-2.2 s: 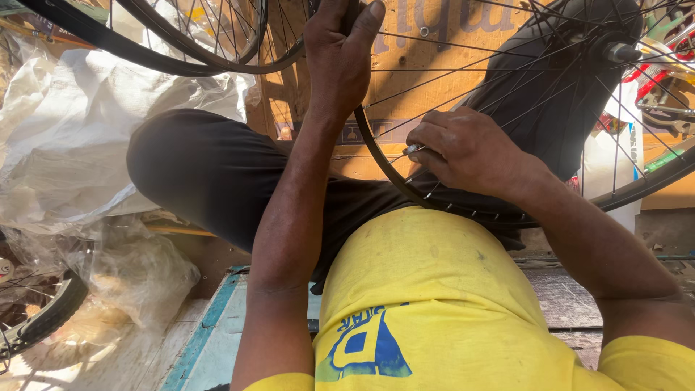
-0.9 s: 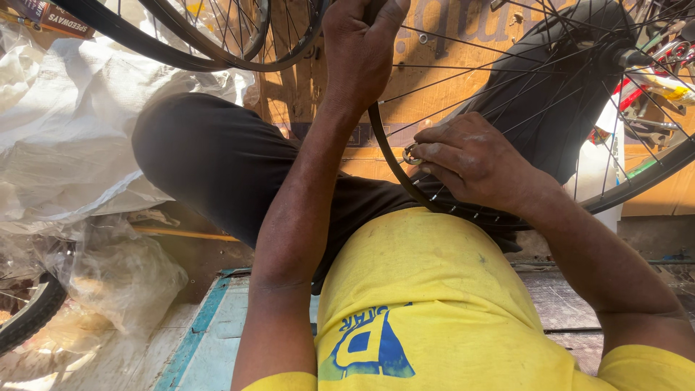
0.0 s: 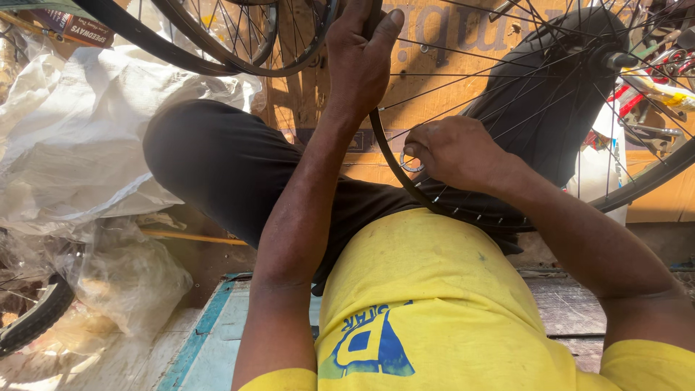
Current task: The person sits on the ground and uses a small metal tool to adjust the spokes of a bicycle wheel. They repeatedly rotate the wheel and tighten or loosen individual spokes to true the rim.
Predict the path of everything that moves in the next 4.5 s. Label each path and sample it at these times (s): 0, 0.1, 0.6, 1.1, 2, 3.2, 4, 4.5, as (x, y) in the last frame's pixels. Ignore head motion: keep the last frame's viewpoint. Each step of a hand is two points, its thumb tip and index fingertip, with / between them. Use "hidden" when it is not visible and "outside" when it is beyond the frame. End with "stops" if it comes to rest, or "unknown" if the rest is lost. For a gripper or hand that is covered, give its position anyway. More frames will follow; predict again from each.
black spoked bicycle wheel: (581, 65) (583, 64) (582, 69) (576, 58) (577, 60) (583, 64) (568, 66) (580, 51)
small round metal spoke wrench: (410, 161) (418, 155) (398, 137) (409, 153) (402, 154) (403, 154) (405, 158) (416, 161)
left hand: (395, 12)/outside (390, 14)/outside (402, 19)/outside (387, 7)/(386, 12) (389, 6)/(387, 17) (395, 10)/outside (393, 14)/(393, 1) (392, 12)/outside
right hand: (409, 150)/(413, 147) (418, 147)/(420, 142) (405, 144)/(401, 127) (415, 161)/(412, 147) (416, 159)/(412, 147) (413, 144)/(412, 134) (419, 176)/(418, 173) (426, 152)/(426, 145)

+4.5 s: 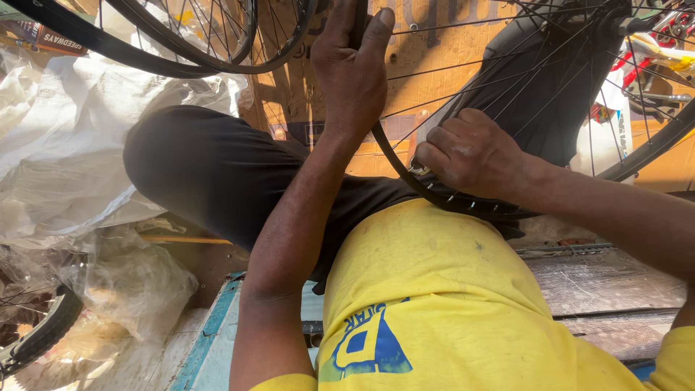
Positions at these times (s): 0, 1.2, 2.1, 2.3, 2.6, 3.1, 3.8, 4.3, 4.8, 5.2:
black spoked bicycle wheel: (586, 46) (577, 55) (578, 58) (579, 58) (589, 54) (590, 57) (590, 64) stops
small round metal spoke wrench: (419, 167) (415, 157) (416, 159) (412, 161) (406, 159) (403, 139) (399, 160) (397, 161) (403, 155) (403, 161)
left hand: (382, 17)/outside (387, 14)/(388, 20) (383, 15)/(384, 17) (381, 18)/(381, 5) (381, 16)/outside (382, 20)/outside (379, 17)/outside (383, 19)/outside (381, 20)/outside (386, 20)/outside
right hand: (428, 157)/(428, 151) (416, 171)/(421, 155) (430, 170)/(423, 162) (421, 167)/(414, 163) (404, 151)/(417, 150) (425, 138)/(411, 129) (416, 164)/(407, 148) (412, 158)/(413, 148) (416, 171)/(410, 153) (409, 176)/(394, 148)

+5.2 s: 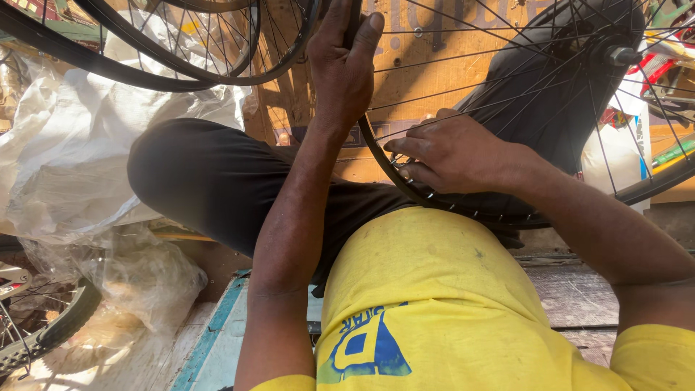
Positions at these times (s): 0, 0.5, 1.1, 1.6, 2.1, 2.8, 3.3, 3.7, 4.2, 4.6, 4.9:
black spoked bicycle wheel: (583, 60) (589, 59) (584, 49) (580, 43) (584, 42) (587, 41) (587, 38) (585, 41) (587, 49) (585, 53) (580, 61)
small round metal spoke wrench: (400, 160) (398, 157) (418, 151) (416, 151) (413, 146) (405, 157) (388, 143) (400, 163) (401, 156) (402, 164) (400, 163)
left hand: (375, 20)/outside (374, 17)/outside (377, 8)/(378, 7) (375, 5)/(375, 22) (376, 3)/(376, 22) (369, 17)/outside (374, 25)/outside (367, 17)/outside (367, 12)/outside (370, 11)/outside (371, 12)/(369, 30)
right hand: (406, 174)/(390, 147) (406, 164)/(409, 160) (410, 157)/(417, 142) (407, 155)/(417, 142) (417, 160)/(411, 145) (414, 177)/(418, 169) (397, 155)/(394, 142) (403, 160)/(404, 146) (413, 170)/(400, 142) (410, 176)/(409, 158) (403, 157)/(410, 149)

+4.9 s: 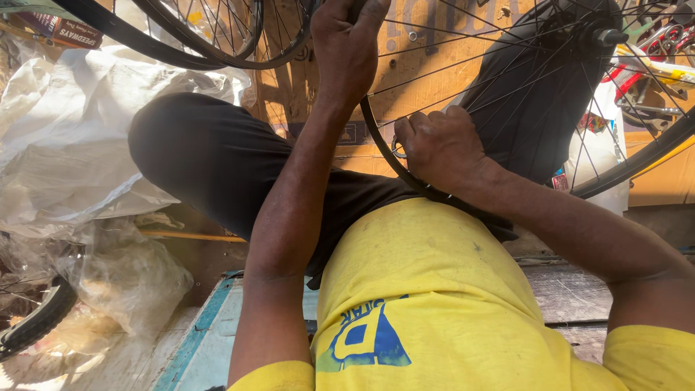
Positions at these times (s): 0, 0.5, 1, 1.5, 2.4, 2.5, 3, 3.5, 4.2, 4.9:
small round metal spoke wrench: (399, 148) (401, 147) (405, 151) (418, 126) (402, 146) (403, 145) (406, 142) (403, 148) (396, 145) hidden
left hand: outside/(376, 13) (379, 1)/outside outside/(376, 16) outside/(378, 16) outside outside outside outside outside (381, 3)/outside
right hand: (402, 141)/(408, 134) (413, 160)/(401, 130) (415, 159)/(412, 145) (425, 133)/(432, 118) (414, 151)/(402, 132) (415, 159)/(410, 141) (417, 160)/(406, 132) (413, 159)/(402, 135) (397, 136)/(403, 126) (393, 145)/(403, 145)

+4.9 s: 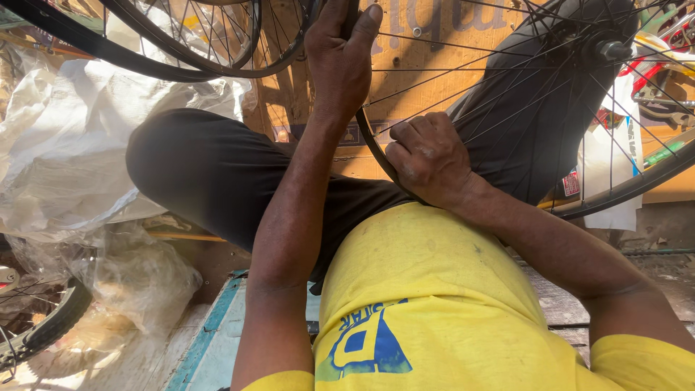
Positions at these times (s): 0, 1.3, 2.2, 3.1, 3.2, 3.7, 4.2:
black spoked bicycle wheel: (576, 56) (580, 55) (581, 52) (588, 49) (582, 52) (583, 54) (592, 64)
small round metal spoke wrench: hidden (416, 148) (418, 127) (400, 146) (400, 149) stops
left hand: (373, 8)/outside (382, 9)/(385, 0) (377, 10)/outside (380, 7)/outside (379, 13)/outside (383, 11)/outside (387, 17)/outside
right hand: (390, 153)/(399, 153) (418, 159)/(423, 146) (409, 144)/(424, 130) (413, 165)/(396, 130) (411, 155)/(398, 135) (401, 139)/(398, 128) (402, 164)/(394, 135)

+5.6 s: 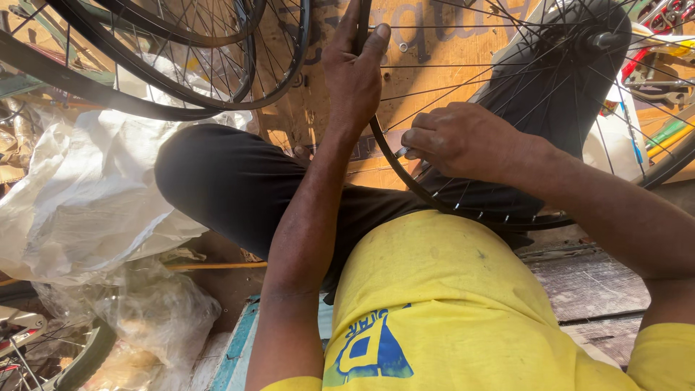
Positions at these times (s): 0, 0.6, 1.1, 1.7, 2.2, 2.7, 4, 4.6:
black spoked bicycle wheel: (573, 52) (581, 43) (565, 51) (553, 63) (558, 60) (561, 64) (551, 66) (562, 69)
small round metal spoke wrench: (404, 152) (402, 147) (397, 134) (383, 131) (400, 147) (382, 148) (405, 152) (404, 160)
left hand: (382, 31)/outside (388, 42)/outside (385, 51)/(374, 7) (389, 46)/(380, 7) (380, 50)/(365, 9) (372, 39)/outside (370, 37)/(356, 5) (373, 36)/outside
right hand: (417, 158)/(412, 143) (419, 146)/(398, 141) (415, 142)/(401, 128) (397, 157)/(400, 148) (404, 164)/(404, 158) (392, 156)/(376, 140) (418, 158)/(407, 149) (409, 177)/(408, 166)

